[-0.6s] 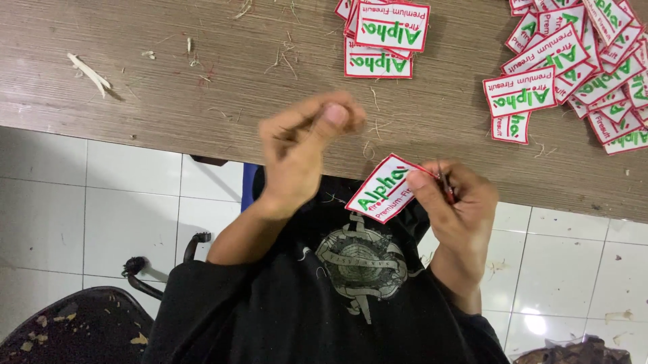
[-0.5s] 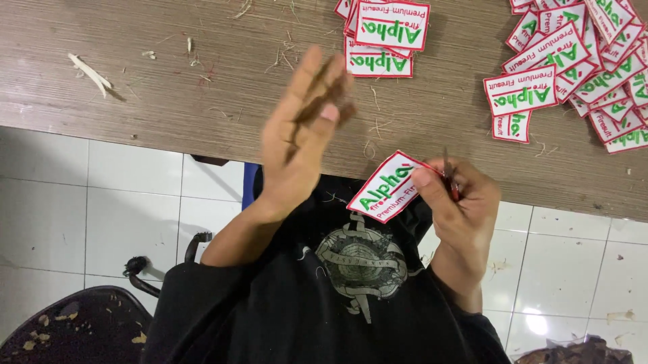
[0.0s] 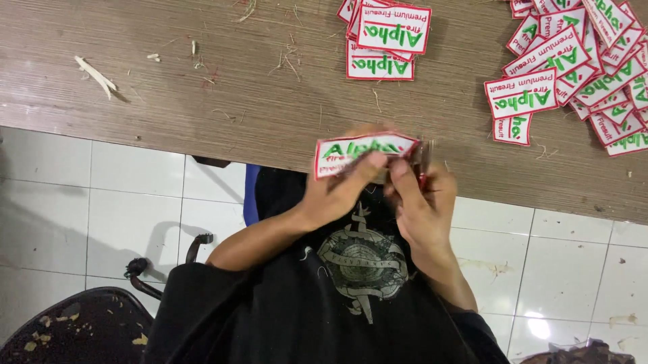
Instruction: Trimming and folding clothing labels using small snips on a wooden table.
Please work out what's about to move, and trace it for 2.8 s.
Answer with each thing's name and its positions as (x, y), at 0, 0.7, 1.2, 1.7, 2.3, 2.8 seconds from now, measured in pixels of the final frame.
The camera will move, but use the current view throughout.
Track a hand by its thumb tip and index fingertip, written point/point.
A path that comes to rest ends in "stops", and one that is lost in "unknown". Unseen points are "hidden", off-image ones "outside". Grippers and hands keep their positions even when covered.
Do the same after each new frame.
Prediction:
white Alpha label with red border: (367, 158) (346, 158) (348, 154) (351, 158) (378, 155) (383, 160)
small red thread snips: (423, 172) (426, 173) (424, 173) (420, 175) (437, 171) (456, 163)
left hand: (385, 159)/(388, 123) (390, 171)/(368, 178) (392, 166)/(379, 174) (393, 170)/(378, 179) (356, 127)/(369, 147) (381, 162)/(380, 152)
right hand: (400, 159)/(397, 177) (412, 169)/(415, 166) (415, 163)/(414, 173) (410, 163)/(412, 179) (411, 166)/(409, 176) (422, 158)/(425, 165)

